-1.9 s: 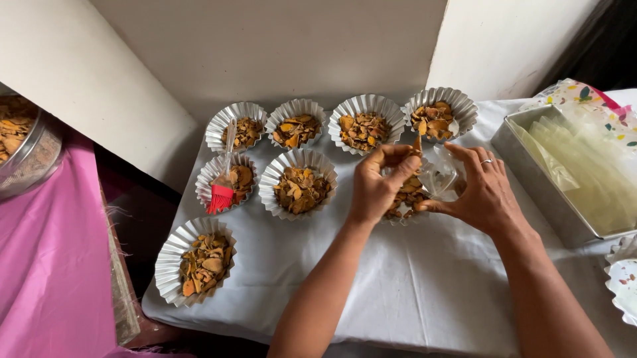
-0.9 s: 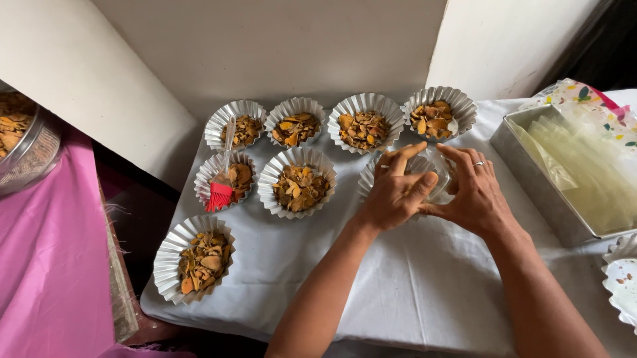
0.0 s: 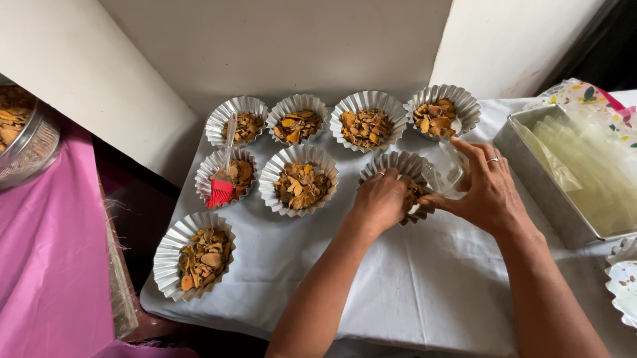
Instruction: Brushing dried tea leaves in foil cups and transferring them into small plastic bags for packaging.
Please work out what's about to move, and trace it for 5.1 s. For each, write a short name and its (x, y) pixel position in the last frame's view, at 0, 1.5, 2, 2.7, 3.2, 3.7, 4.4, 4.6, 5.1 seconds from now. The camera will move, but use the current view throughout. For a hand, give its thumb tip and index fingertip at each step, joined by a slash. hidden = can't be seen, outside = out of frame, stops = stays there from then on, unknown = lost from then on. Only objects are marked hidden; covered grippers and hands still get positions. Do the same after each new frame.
small clear plastic bag: (446, 171) (434, 175) (433, 174) (437, 172) (444, 176) (438, 175) (429, 180) (434, 179) (451, 164)
left hand: (403, 204)/(403, 190) (407, 167)/(418, 151) (417, 160)/(419, 155) (431, 182)/(435, 189) (388, 201)/(395, 193) (384, 206)/(388, 203) (413, 154)/(405, 151) (427, 163)/(426, 152) (400, 190)/(410, 186)
right hand: (427, 204)/(453, 142) (414, 206)/(439, 146) (412, 204)/(443, 142) (414, 206)/(445, 146) (418, 205)/(450, 141) (415, 207)/(444, 142) (407, 209)/(437, 145) (409, 208)/(441, 145) (427, 190)/(470, 133)

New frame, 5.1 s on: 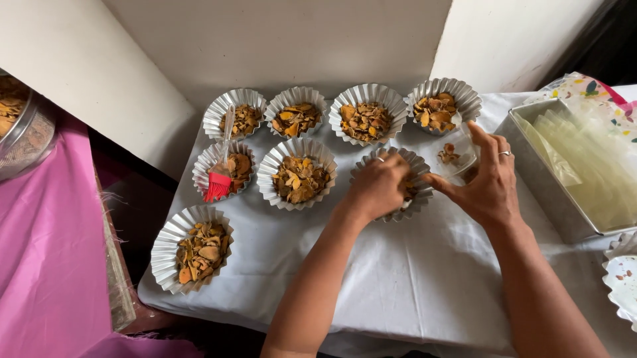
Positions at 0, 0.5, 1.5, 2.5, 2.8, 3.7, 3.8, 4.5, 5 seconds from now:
small clear plastic bag: (452, 157) (449, 161) (435, 167) (443, 165) stops
left hand: (400, 183)/(409, 180) (394, 203)/(395, 193) (426, 164)/(427, 143) (387, 198)/(399, 172) (397, 203)/(401, 188) (411, 196)/(409, 191) (409, 195)/(406, 194) (409, 155)/(407, 152) (415, 152)/(415, 145)
right hand: (427, 183)/(471, 125) (421, 185)/(463, 127) (411, 198)/(443, 138) (417, 191)/(452, 132) stops

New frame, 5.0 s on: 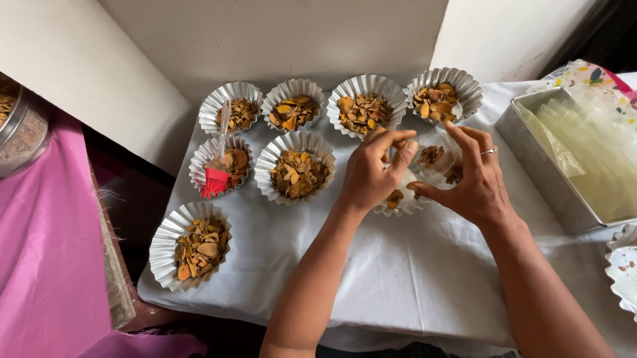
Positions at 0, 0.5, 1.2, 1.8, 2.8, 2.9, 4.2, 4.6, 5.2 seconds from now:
left hand: (413, 144)/(413, 137) (407, 197)/(410, 193) (409, 193)/(412, 188) (404, 147)/(403, 145) (398, 186)/(395, 188) (398, 175)/(395, 176) (406, 211)/(381, 217) (395, 223)/(388, 214) (398, 224)/(388, 216)
right hand: (412, 188)/(449, 121) (420, 178)/(465, 120) (417, 180)/(456, 122) (411, 188)/(449, 127) (412, 186)/(448, 124) (412, 187)/(449, 124) (409, 186)/(446, 124) stops

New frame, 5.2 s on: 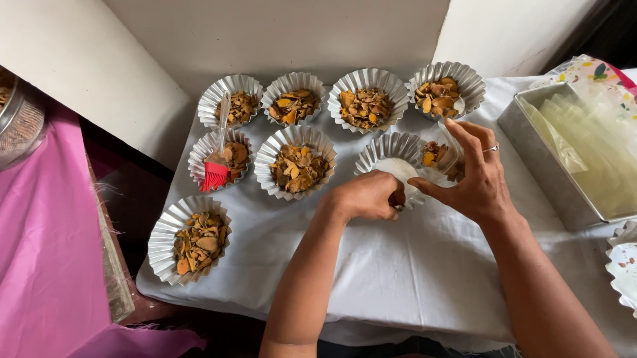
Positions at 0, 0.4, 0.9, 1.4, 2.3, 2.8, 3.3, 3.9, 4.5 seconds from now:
small clear plastic bag: (440, 155) (441, 156) (440, 158) (446, 154) (443, 156) (448, 155) (447, 182) (437, 190) (428, 181)
left hand: (400, 219)/(389, 211) (410, 208)/(406, 200) (429, 149)/(429, 133) (402, 185)/(400, 184) (427, 147)/(426, 139) (443, 174)/(445, 159) (424, 176)/(430, 154) (426, 192)/(426, 183) (424, 170)/(416, 131)
right hand: (414, 182)/(447, 121) (414, 182)/(448, 121) (412, 184)/(450, 120) (417, 180)/(460, 115) (415, 181)/(459, 118) (423, 179)/(464, 119) (467, 154)/(442, 145) (453, 157)/(425, 148) (454, 156)/(439, 150)

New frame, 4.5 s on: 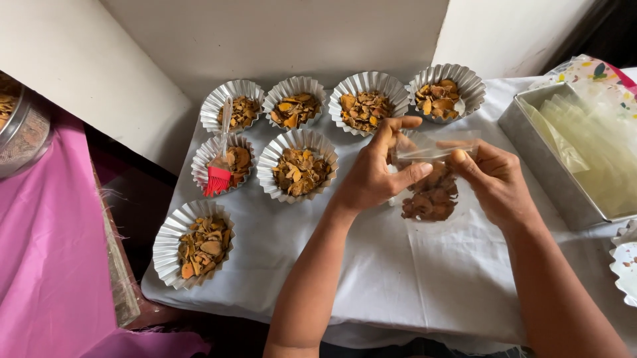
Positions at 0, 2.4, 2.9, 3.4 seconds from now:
small clear plastic bag: (432, 181) outside stops
fluted foil cup: (399, 166) (406, 167) (477, 168) (480, 164)
left hand: (427, 170)/(419, 132) (428, 217)/(424, 198) (502, 216)/(484, 199) (318, 196)/(310, 188)

